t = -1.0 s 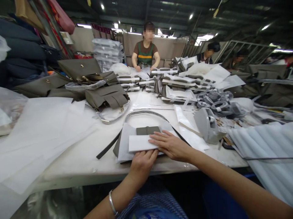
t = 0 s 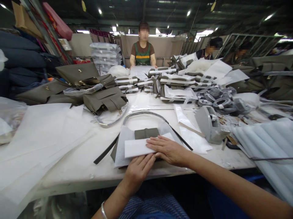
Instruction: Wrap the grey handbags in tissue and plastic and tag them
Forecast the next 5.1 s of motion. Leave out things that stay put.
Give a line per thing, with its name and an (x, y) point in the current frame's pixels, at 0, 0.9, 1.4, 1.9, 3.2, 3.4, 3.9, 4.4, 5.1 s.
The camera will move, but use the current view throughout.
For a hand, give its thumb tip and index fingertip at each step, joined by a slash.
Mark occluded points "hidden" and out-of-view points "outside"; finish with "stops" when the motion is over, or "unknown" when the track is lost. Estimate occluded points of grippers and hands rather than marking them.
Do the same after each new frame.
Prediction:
grey handbag in tissue: (145, 143) (145, 143) (145, 143) (145, 146) (139, 141) (140, 141) (141, 140) (146, 141) (149, 139)
white foam pad: (147, 146) (154, 149) (154, 149) (152, 148) (142, 139) (141, 139) (143, 138) (149, 141) (150, 142)
clear plastic strip: hidden hidden hidden hidden (185, 139) (179, 167) (170, 162) (171, 171) (171, 171)
left hand: (149, 165)/(156, 157) (149, 157)/(157, 146) (147, 156)/(156, 145) (149, 156)/(156, 144) (140, 149)/(145, 136) (140, 149)/(145, 136) (141, 150)/(147, 138) (142, 151)/(154, 141) (160, 161)/(164, 145)
right hand: (155, 156)/(146, 146) (178, 163)/(170, 160) (187, 159)/(185, 163) (182, 162)/(179, 154) (185, 149)/(181, 149) (180, 167)/(176, 166) (167, 154)/(165, 149) (176, 150)/(165, 143) (175, 154)/(168, 147)

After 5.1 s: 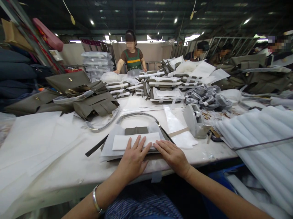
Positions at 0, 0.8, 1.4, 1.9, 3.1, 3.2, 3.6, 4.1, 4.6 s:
clear plastic strip: (156, 167) (153, 119) (152, 124) (153, 121) (156, 139) (156, 139) (156, 142) stops
left hand: (148, 160)/(151, 144) (149, 156)/(154, 148) (150, 156)/(154, 148) (148, 157)/(153, 148) (143, 155)/(151, 145) (142, 155)/(151, 143) (148, 155)/(155, 146) (150, 155)/(155, 147) (148, 156)/(155, 147)
right hand: (162, 151)/(154, 145) (152, 122)/(151, 120) (151, 125)/(155, 129) (151, 125)/(155, 125) (161, 146)/(153, 146) (162, 149)/(153, 147) (159, 152)/(156, 151) (148, 136)/(150, 133) (163, 152)/(158, 148)

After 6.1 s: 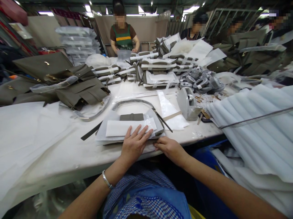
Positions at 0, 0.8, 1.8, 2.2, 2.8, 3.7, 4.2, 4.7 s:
clear plastic strip: (152, 134) (151, 132) (152, 136) (150, 137) (150, 129) (148, 127) stops
left hand: (147, 140)/(153, 130) (148, 141)/(152, 130) (147, 139)/(153, 130) (147, 139)/(152, 130) (144, 141)/(150, 134) (144, 140)/(148, 136) (144, 141)/(148, 137) (144, 139)/(148, 134)
right hand: (157, 147)/(154, 146) (154, 146)/(151, 144) (157, 150)/(151, 150) (156, 149)/(149, 148) (156, 136)/(151, 136) (151, 131)/(152, 132) (150, 130)/(152, 129) (150, 129)/(152, 128)

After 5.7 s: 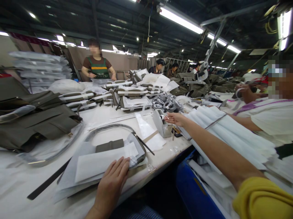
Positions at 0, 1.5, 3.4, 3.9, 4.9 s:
clear plastic strip: (131, 154) (131, 154) (125, 154) (127, 155) (130, 152)
piece of clear tape: hidden (148, 169) (126, 155) (130, 155) hidden
left hand: (125, 172)/(130, 162) (126, 170)/(130, 163) (126, 168)/(128, 165) (128, 167)/(129, 162) (130, 167)/(130, 161)

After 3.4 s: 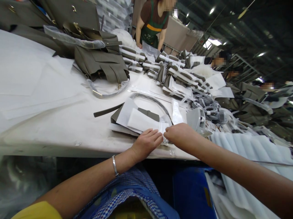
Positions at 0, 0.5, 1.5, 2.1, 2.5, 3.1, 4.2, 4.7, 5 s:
grey handbag in tissue: (143, 120) (143, 120) (143, 120) (148, 122) (149, 123) (156, 121) (149, 110) stops
white foam pad: (146, 123) (146, 123) (146, 123) (149, 124) (150, 126) (159, 123) (151, 108) stops
clear plastic strip: (163, 130) (163, 131) (166, 130) (166, 130) (167, 131) (172, 126) (167, 102) stops
clear plastic strip: hidden hidden hidden hidden hidden hidden (196, 124) (196, 124) (190, 123)
left hand: (161, 141)/(162, 139) (160, 141)/(164, 138) (161, 142)/(164, 137) (156, 141)/(168, 133) (155, 141)/(168, 132) (145, 133)/(157, 127) (135, 124)/(140, 113) stops
right hand: (171, 135)/(171, 139) (163, 132)/(164, 127) (162, 117)/(159, 115) (165, 143)/(163, 131) (162, 142)/(163, 130) (176, 140)/(172, 129) (180, 130)/(176, 125) (193, 120)/(186, 117) (176, 131)/(174, 127)

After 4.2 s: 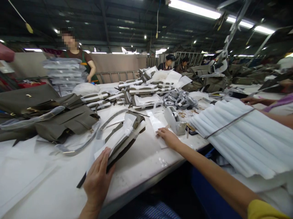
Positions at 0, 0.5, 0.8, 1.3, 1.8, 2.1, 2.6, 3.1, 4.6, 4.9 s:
grey handbag in tissue: (118, 140) (118, 140) (117, 140) (118, 139) (120, 140) (117, 137) (136, 145) (140, 152) stops
white foam pad: (117, 139) (117, 139) (116, 139) (117, 138) (117, 139) (115, 136) (138, 144) (143, 154) stops
clear plastic strip: (130, 123) (131, 125) (130, 124) (130, 124) (130, 125) (129, 124) (155, 137) hidden (157, 145) (157, 145)
clear plastic strip: (158, 128) (158, 128) (157, 129) (148, 145) (136, 178) (135, 178) (136, 206) (123, 140) (117, 165) (118, 166)
left hand: (113, 161)/(107, 150) (112, 161)/(108, 151) (112, 161)/(108, 150) (112, 161)/(108, 151) (112, 161)/(109, 150) (109, 157)/(106, 144) (130, 166)/(135, 156) (135, 176)/(142, 165) (130, 176)/(132, 164) (129, 178)/(126, 168)
right hand: (162, 135)/(156, 134) (166, 121)/(160, 122) (160, 138)/(157, 136) (153, 158)/(150, 160) (128, 172)/(124, 155) (125, 164)/(125, 151) (139, 192)/(133, 188) (122, 137)/(127, 134) (127, 161)/(120, 165) (131, 165)/(124, 169)

